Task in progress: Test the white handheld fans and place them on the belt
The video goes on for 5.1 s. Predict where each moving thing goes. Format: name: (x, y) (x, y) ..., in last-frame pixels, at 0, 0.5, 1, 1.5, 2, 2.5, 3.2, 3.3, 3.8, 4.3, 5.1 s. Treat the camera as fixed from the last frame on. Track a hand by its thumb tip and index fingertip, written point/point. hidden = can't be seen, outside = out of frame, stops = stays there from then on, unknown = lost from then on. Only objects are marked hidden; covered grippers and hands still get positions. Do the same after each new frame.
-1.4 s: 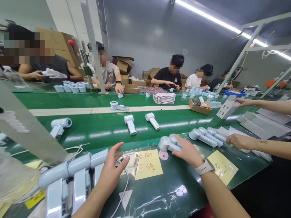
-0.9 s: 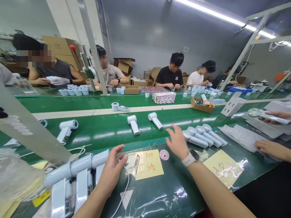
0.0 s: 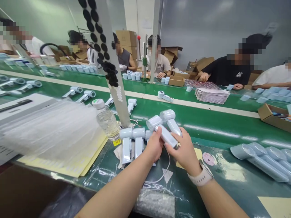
white handheld fan: (161, 130) (167, 132) (156, 126) (158, 128) (153, 129) (162, 130) (197, 133) (208, 137) (185, 126) (188, 126) (185, 128)
white handheld fan: (171, 123) (167, 132) (161, 122) (160, 123) (158, 124) (163, 124) (176, 128) (179, 122) (186, 131) (188, 130) (187, 133)
white charging cable: (165, 171) (165, 173) (169, 178) (168, 183) (169, 184) (169, 182) (170, 172) stops
left hand: (161, 126)/(164, 127) (158, 126)/(164, 128) (141, 119)/(154, 123) (141, 124)/(155, 129) (136, 121)/(152, 128) (141, 128)/(158, 132) (167, 137)/(169, 132) (172, 141)/(171, 136) (168, 131)/(164, 124) (170, 134)/(166, 124) (168, 133)/(166, 125)
right hand: (166, 143)/(167, 135) (166, 144)/(164, 139) (165, 149)/(163, 150) (160, 147)/(160, 157) (162, 150)/(160, 158) (166, 145)/(167, 157) (174, 137)/(170, 133) (176, 138)/(171, 133) (176, 139)/(175, 134) (179, 138)/(176, 134) (179, 137)/(177, 137)

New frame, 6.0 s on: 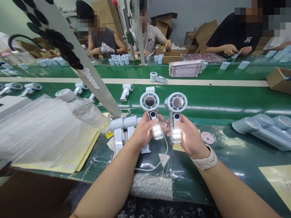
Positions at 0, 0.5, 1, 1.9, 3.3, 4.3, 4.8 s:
white handheld fan: (153, 114) (155, 116) (157, 119) (162, 117) (167, 139) (158, 114) (155, 114)
white handheld fan: (176, 115) (176, 117) (181, 119) (181, 117) (207, 140) outside (249, 116)
left hand: (159, 120)/(158, 114) (155, 117)/(155, 113) (168, 132)/(164, 119) (162, 121)/(159, 114) (174, 148)/(171, 126) (158, 126)/(150, 115) (162, 120)/(155, 113)
right hand: (173, 120)/(172, 120) (184, 109)/(171, 115) (183, 114)/(172, 115) (184, 112)/(180, 109) (183, 141)/(193, 121) (210, 124)/(215, 123) (201, 120)/(203, 121)

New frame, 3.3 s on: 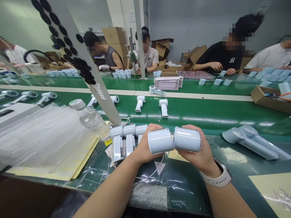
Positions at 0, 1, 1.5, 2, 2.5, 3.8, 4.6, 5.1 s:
white handheld fan: (160, 141) (145, 123) (147, 123) (146, 132) (160, 133) (211, 135) (217, 139) (217, 139)
white handheld fan: (187, 140) (238, 127) (215, 123) (217, 126) (180, 135) (225, 135) (230, 139) (230, 139)
white handheld fan: (140, 103) (140, 103) (140, 103) (140, 103) (140, 103) (140, 103) (157, 104) (147, 114)
white handheld fan: (164, 107) (164, 107) (164, 107) (164, 107) (164, 107) (164, 107) (167, 103) (156, 107)
left hand: (168, 153)/(166, 133) (154, 131)/(147, 123) (158, 127)/(152, 121) (164, 139)/(161, 132) (159, 129)/(163, 125) (165, 131)/(166, 128) (163, 132)/(165, 130) (149, 120)/(155, 120)
right hand: (176, 147)/(184, 128) (197, 131)/(201, 131) (192, 128)/(194, 129) (194, 133)/(195, 130) (177, 129)/(174, 131) (218, 141)/(225, 131) (155, 110)/(162, 109) (154, 123)/(156, 117)

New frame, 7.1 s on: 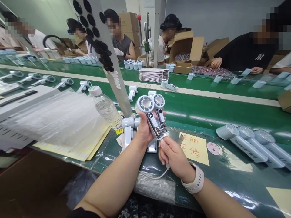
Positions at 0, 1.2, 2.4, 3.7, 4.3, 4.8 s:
white handheld fan: (150, 116) (155, 114) (153, 117) (174, 127) (164, 115) (161, 114)
white handheld fan: (160, 112) (165, 114) (164, 113) (178, 109) (187, 120) (186, 121)
white charging cable: (165, 172) (168, 168) (169, 170) (171, 160) stops
left hand: (140, 111)/(157, 119) (156, 115)/(161, 117) (140, 110)/(158, 118) (171, 129)/(172, 123) (172, 127)/(168, 117) (170, 127)/(166, 114)
right hand: (161, 139)/(161, 148) (162, 138)/(163, 146) (161, 140)/(161, 147) (179, 128)/(175, 122) (181, 128)/(179, 123) (179, 130)/(179, 124)

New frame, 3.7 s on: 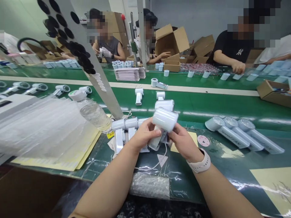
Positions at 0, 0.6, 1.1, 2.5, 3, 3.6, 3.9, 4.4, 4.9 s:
white handheld fan: (162, 126) (152, 115) (149, 114) (154, 115) (160, 116) (156, 119) (161, 119) (166, 120) (163, 133)
white handheld fan: (165, 107) (174, 118) (173, 119) (175, 120) (178, 121) (180, 125) (183, 122) (184, 122) (187, 129)
left hand: (159, 128)/(161, 122) (161, 125)/(157, 116) (159, 126)/(155, 113) (161, 121)/(156, 117) (159, 118)/(155, 116) (155, 118)/(160, 117) (160, 121)/(161, 115) (165, 123)/(160, 120) (168, 133)/(169, 127)
right hand: (168, 126)/(164, 120) (170, 126)/(169, 121) (169, 128)/(168, 122) (172, 124)/(172, 121) (182, 116)/(173, 118) (183, 119)/(177, 123) (188, 118)/(182, 116) (185, 119)/(181, 115) (174, 139)/(180, 120)

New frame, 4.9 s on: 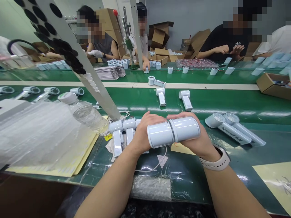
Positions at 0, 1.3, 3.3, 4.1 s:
white handheld fan: (160, 134) (103, 208) hidden hidden
white handheld fan: (186, 129) outside hidden hidden
white handheld fan: (161, 96) (161, 96) (161, 96) (143, 117)
white handheld fan: (186, 99) (186, 99) (191, 97) (160, 110)
left hand: (166, 134)/(167, 127) (136, 206)/(139, 176) (190, 153)/(192, 155) (143, 110)/(153, 112)
right hand: (172, 140)/(178, 120) (244, 174)/(229, 174) (174, 101)/(178, 100) (155, 127)/(157, 118)

